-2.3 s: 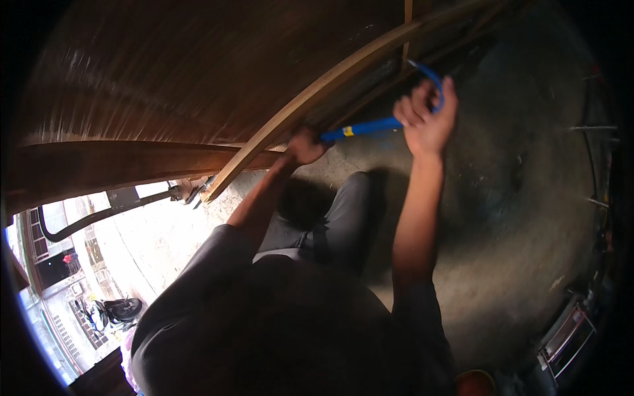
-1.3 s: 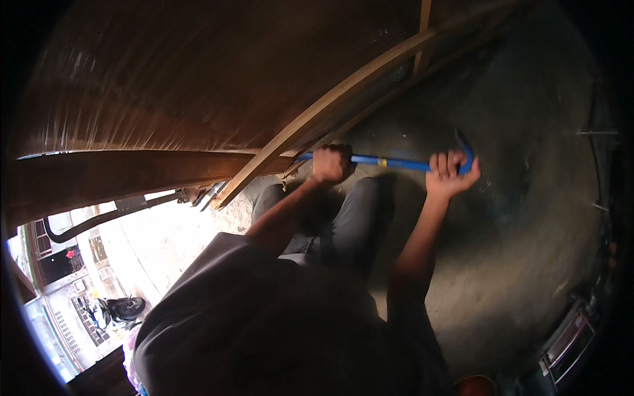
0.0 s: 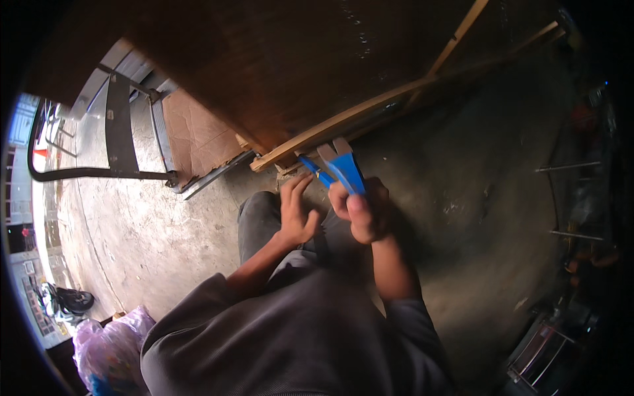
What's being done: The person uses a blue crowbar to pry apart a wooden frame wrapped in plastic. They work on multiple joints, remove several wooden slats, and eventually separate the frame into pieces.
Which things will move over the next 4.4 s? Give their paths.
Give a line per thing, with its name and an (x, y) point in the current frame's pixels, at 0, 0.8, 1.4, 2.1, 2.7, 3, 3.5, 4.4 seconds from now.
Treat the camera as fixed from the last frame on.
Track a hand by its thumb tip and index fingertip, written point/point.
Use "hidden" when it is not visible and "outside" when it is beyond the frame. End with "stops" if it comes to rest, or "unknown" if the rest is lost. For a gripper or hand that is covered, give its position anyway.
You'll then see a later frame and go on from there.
blue crowbar: (326, 178) (319, 171) (380, 147) (381, 178) (381, 139) (375, 197) (322, 196) (281, 184)
left hand: (314, 208)/(309, 178) (260, 131)/(222, 101) (233, 129)/(230, 121) (223, 128)/(218, 119) (225, 128)/(218, 113) (228, 127)/(226, 120) (248, 127)/(232, 104) (244, 122)/(242, 93)
right hand: (349, 200)/(348, 211) (374, 147)/(356, 172) (448, 128)/(435, 138) (451, 186)/(432, 194) (451, 120)/(432, 125) (444, 225)/(418, 224) (349, 227)/(338, 221) (314, 168)/(315, 180)

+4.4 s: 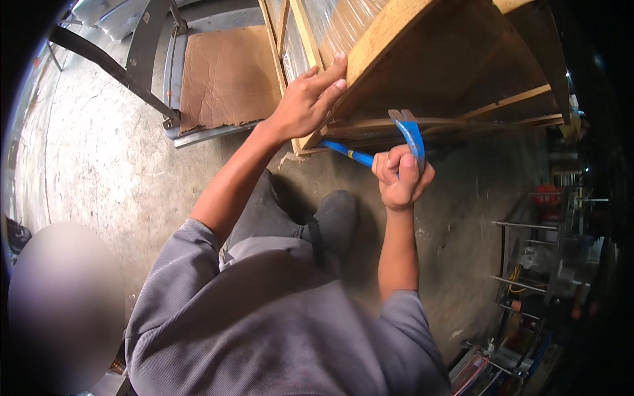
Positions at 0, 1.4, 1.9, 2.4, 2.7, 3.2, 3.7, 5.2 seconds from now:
blue crowbar: (361, 157) (401, 150) (401, 155) (417, 138) (417, 136) (404, 165) (401, 150) (396, 165)
left hand: (341, 88)/(343, 63) (325, 92)/(319, 66) (318, 91)/(317, 76) (311, 88)/(302, 89) (313, 90)/(308, 90) (403, 143)/(410, 114) (403, 131)/(391, 116) (375, 175)/(376, 153)
right hand: (408, 155)/(391, 165) (427, 136)/(416, 148) (466, 159)/(449, 159) (462, 129)/(444, 131) (462, 120)/(444, 123) (454, 172)/(441, 170) (449, 149)/(436, 151) (460, 171)/(445, 173)

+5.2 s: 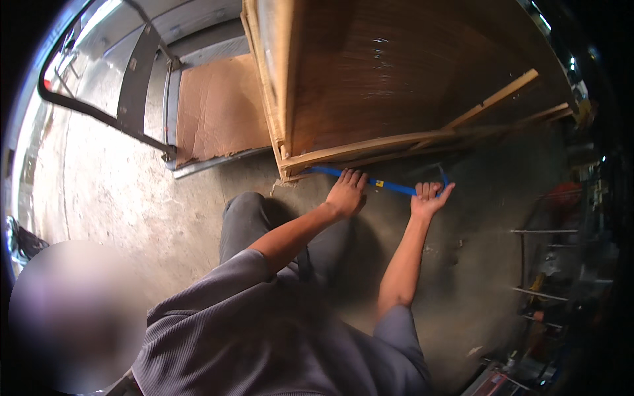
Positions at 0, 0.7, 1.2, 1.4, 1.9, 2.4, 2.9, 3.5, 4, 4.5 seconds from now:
blue crowbar: (384, 185) (377, 175) (368, 205) (343, 235) (376, 185) (372, 204) (371, 210) (356, 232) (372, 180) (359, 228)
left hand: (364, 196)/(364, 174) (361, 179)/(354, 170) (343, 201)/(341, 192) (337, 219)/(338, 212) (356, 188)/(349, 181) (345, 198)/(340, 192) (339, 203)/(336, 198) (331, 214)/(332, 210) (342, 181)/(336, 177) (331, 210)/(333, 207)
right hand: (455, 184)/(438, 189) (437, 171)/(424, 170) (429, 235)/(412, 228) (391, 282)/(386, 271) (449, 190)/(430, 190) (435, 221)/(423, 216) (438, 235)/(424, 228) (414, 271)/(396, 263) (444, 174)/(426, 181) (417, 263)/(400, 258)

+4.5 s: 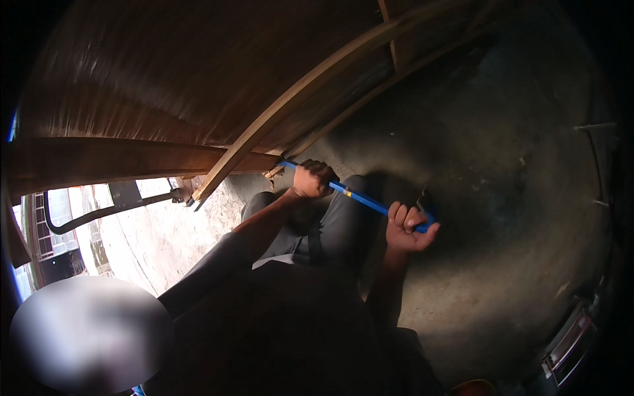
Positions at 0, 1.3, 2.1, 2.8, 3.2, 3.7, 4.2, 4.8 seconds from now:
blue crowbar: (357, 197) (328, 196) (325, 201) (282, 230) (305, 221) (243, 237) (276, 242) (225, 252)
left hand: (329, 184)/(330, 179) (310, 182)/(306, 178) (317, 180)/(314, 176) (115, 109)/(73, 119) (140, 93)/(92, 101) (150, 87)/(87, 103) (142, 92)/(90, 97) (140, 88)/(88, 98)
right hand: (440, 226)/(412, 226) (394, 229)/(366, 235) (367, 244)/(355, 229) (301, 216)/(323, 222) (350, 228)/(361, 237) (248, 234)/(270, 244) (291, 284)/(305, 284) (233, 264)/(256, 277)

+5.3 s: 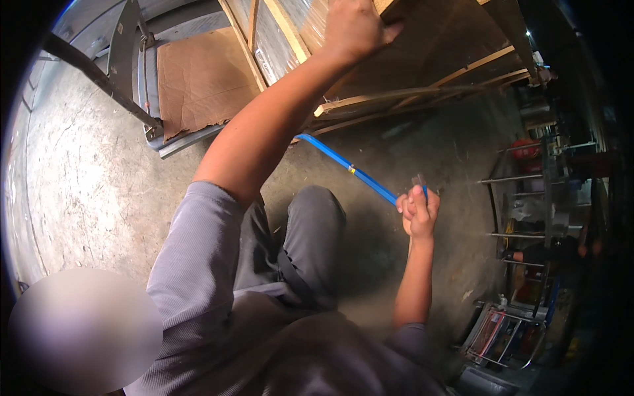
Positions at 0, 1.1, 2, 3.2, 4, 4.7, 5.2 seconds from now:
blue crowbar: (357, 172) (330, 107) (306, 117) (277, 143) (325, 185) (390, 244) (528, 267)
left hand: (397, 21)/outside (390, 16)/outside (380, 26)/outside (372, 16)/outside (379, 19)/outside (159, 209)/(142, 193) (442, 199)/(429, 167)
right hand: (420, 184)/(416, 204) (326, 87)/(337, 83) (290, 100)/(300, 94) (231, 87)/(245, 58) (199, 87)/(210, 60) (378, 247)/(396, 211) (531, 261)/(523, 271)

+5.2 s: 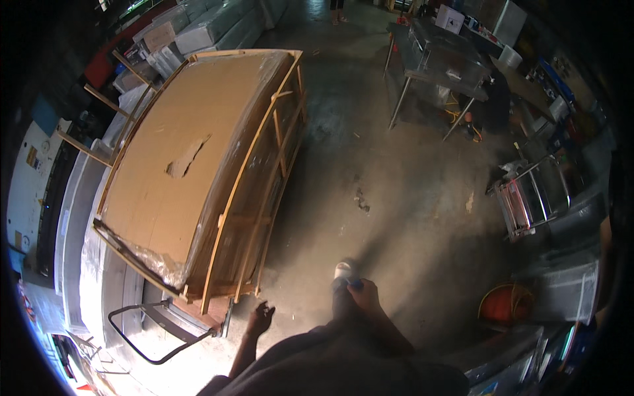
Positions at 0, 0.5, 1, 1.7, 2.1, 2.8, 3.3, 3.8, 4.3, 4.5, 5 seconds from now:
blue crowbar: (355, 283) (391, 186) (361, 61) (335, 24) (332, 27) (339, 29) (327, 22) (292, 16) (341, 40) (347, 46) (309, 15)
left hand: (275, 310)/(266, 301) (315, 189)/(309, 183) (303, 71)/(292, 67) (302, 73)/(290, 77) (306, 62)/(298, 69) (305, 65)/(302, 71) (304, 61)/(301, 69) (306, 67)/(303, 73) (302, 69)/(297, 74) stops
right hand: (347, 285)/(355, 286) (386, 187)/(387, 193) (379, 55)/(381, 61) (363, 0)/(362, 2) outside/(348, 1) outside outside outside (354, 11)/(354, 14) (369, 15)/(367, 19) outside

